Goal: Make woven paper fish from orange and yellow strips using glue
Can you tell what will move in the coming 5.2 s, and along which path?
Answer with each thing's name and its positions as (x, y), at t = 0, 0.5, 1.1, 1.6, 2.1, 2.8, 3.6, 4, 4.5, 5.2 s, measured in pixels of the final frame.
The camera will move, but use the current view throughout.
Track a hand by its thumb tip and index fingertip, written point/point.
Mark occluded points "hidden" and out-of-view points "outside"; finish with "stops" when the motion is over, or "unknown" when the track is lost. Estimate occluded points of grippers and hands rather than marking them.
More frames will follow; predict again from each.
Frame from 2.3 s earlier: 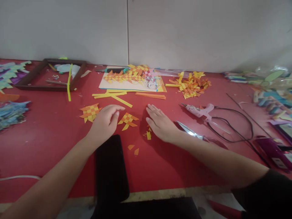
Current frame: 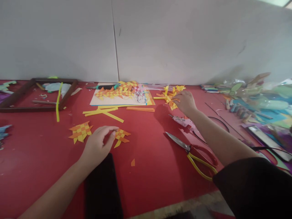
orange and yellow woven paper fish: (120, 135) (120, 135) (120, 135) (126, 140) (138, 146) (139, 150) stops
clear flower-shaped box of googly eyes: (141, 96) (141, 96) (141, 96) (141, 96) (141, 95) (137, 134) (136, 135) (137, 136) (139, 138) (139, 140)
left hand: (115, 132)/(117, 131) (115, 131)/(117, 129) (116, 132)/(117, 129) (126, 141)/(126, 135) (137, 141)/(136, 139) (137, 139)/(133, 135) (136, 141)/(132, 135) (139, 146)/(133, 137) (142, 149)/(137, 140) (142, 150)/(136, 141)
right hand: (170, 97)/(169, 96) (132, 165)/(130, 164) (171, 93)/(170, 93) (174, 104)/(171, 105) (141, 102)/(141, 97) (152, 140)/(146, 139) (150, 139)/(145, 139) (150, 141)/(147, 143) (148, 144)/(151, 150) (147, 147)/(148, 150)

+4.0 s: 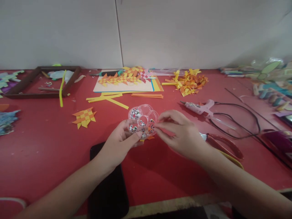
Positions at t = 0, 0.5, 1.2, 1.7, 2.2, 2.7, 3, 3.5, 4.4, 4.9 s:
orange and yellow woven paper fish: (147, 138) (147, 138) (147, 138) (147, 138) (147, 138) (147, 138) (147, 138) (147, 138) (142, 132) (144, 138)
pink hot glue gun: (201, 108) (201, 108) (201, 108) (201, 108) (201, 108) (201, 108) (201, 108) (201, 108) (200, 109) (196, 117)
clear flower-shaped box of googly eyes: (143, 120) (145, 123) (146, 126) (145, 125) (130, 113) (141, 120) (138, 118) (148, 99) (148, 83) (148, 83)
left hand: (145, 131)/(139, 123) (149, 135)/(143, 126) (148, 136)/(142, 128) (146, 134)/(142, 126) (131, 120)/(127, 117) (143, 129)/(137, 123) (139, 124)/(134, 121) (134, 124)/(135, 120) (141, 134)/(136, 130) (143, 136)/(142, 133)
right hand: (158, 127)/(154, 129) (155, 130)/(158, 138) (154, 134)/(155, 138) (155, 133)/(153, 137) (164, 122)/(163, 126) (159, 122)/(155, 123) (162, 119)/(158, 117) (163, 107)/(158, 111) (215, 104)/(200, 104) unknown

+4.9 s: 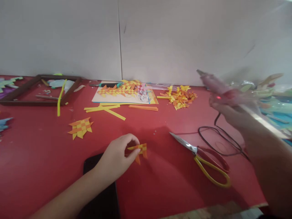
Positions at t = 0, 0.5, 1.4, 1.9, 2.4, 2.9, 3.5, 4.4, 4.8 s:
orange and yellow woven paper fish: (140, 150) (138, 144) (136, 148) stops
pink hot glue gun: (189, 133) (185, 152) (178, 161) (180, 160) (183, 159) (183, 159) (182, 158) stops
left hand: (139, 148)/(138, 145) (138, 139)/(133, 143) (137, 142)/(131, 150) (136, 141)/(131, 149) (137, 144)/(135, 148) (137, 144)/(136, 148) (137, 145)/(136, 148) (136, 144)/(141, 142) (136, 144)/(141, 142)

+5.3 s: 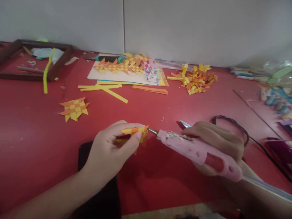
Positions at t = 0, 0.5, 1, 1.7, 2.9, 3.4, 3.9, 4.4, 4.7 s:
orange and yellow woven paper fish: (141, 134) (144, 135) (147, 142) (149, 143) (151, 146) (154, 146) (155, 149) stops
pink hot glue gun: (196, 151) (189, 117) stops
tiny googly eye: (162, 120) (162, 120) (162, 120) (162, 120) (155, 138) (159, 142) (161, 146) hidden hidden
left hand: (140, 132)/(146, 133) (142, 131)/(142, 131) (147, 138)/(146, 138) (150, 140)/(147, 137) (149, 145)/(152, 140) (151, 148)/(150, 144) (152, 150)/(150, 148) (151, 150)/(151, 150) (152, 151)/(151, 150)
right hand: (188, 138)/(185, 137) (203, 118)/(190, 110) (166, 117)/(164, 118) (165, 118)/(165, 122) (162, 138)/(158, 139) (158, 149)/(158, 141) (161, 147)/(160, 147) (161, 147)/(161, 149) (162, 148)/(161, 149)

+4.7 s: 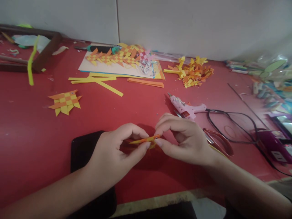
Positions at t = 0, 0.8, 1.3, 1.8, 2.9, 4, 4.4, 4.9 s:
orange and yellow woven paper fish: (149, 141) (149, 141) (151, 151) (145, 140) (139, 126) (141, 128) stops
pink hot glue gun: (184, 107) (184, 107) (184, 107) (184, 107) hidden (191, 145) stops
tiny googly eye: hidden (154, 133) (157, 142) hidden hidden hidden hidden hidden
left hand: (147, 142)/(146, 142) (144, 130)/(145, 132) (150, 138)/(149, 133) (146, 141)/(145, 143) (138, 122)/(133, 125) (138, 130)/(132, 132) stops
right hand: (156, 139)/(155, 141) (165, 129)/(159, 124) (160, 137)/(159, 140) (160, 138)/(157, 137) unknown

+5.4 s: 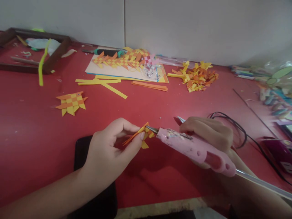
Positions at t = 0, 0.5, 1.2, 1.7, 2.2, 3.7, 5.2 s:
orange and yellow woven paper fish: (144, 132) (144, 131) (146, 135) (150, 138) (150, 138) (152, 140) (159, 146)
pink hot glue gun: (193, 148) (192, 148) (193, 109) stops
tiny googly eye: (161, 118) (161, 118) (161, 118) (161, 118) (163, 127) hidden hidden
left hand: (141, 135)/(136, 137) (140, 135)/(136, 136) (143, 133)/(140, 133) (147, 137)/(145, 137) (149, 136)/(147, 136) (151, 138)/(152, 136) (152, 147)/(155, 148)
right hand: (182, 130)/(183, 137) (182, 131)/(184, 136) (192, 111)/(186, 102) (162, 119)/(162, 121) (162, 126)/(165, 129) (168, 127)/(168, 130) (160, 147)/(160, 144)

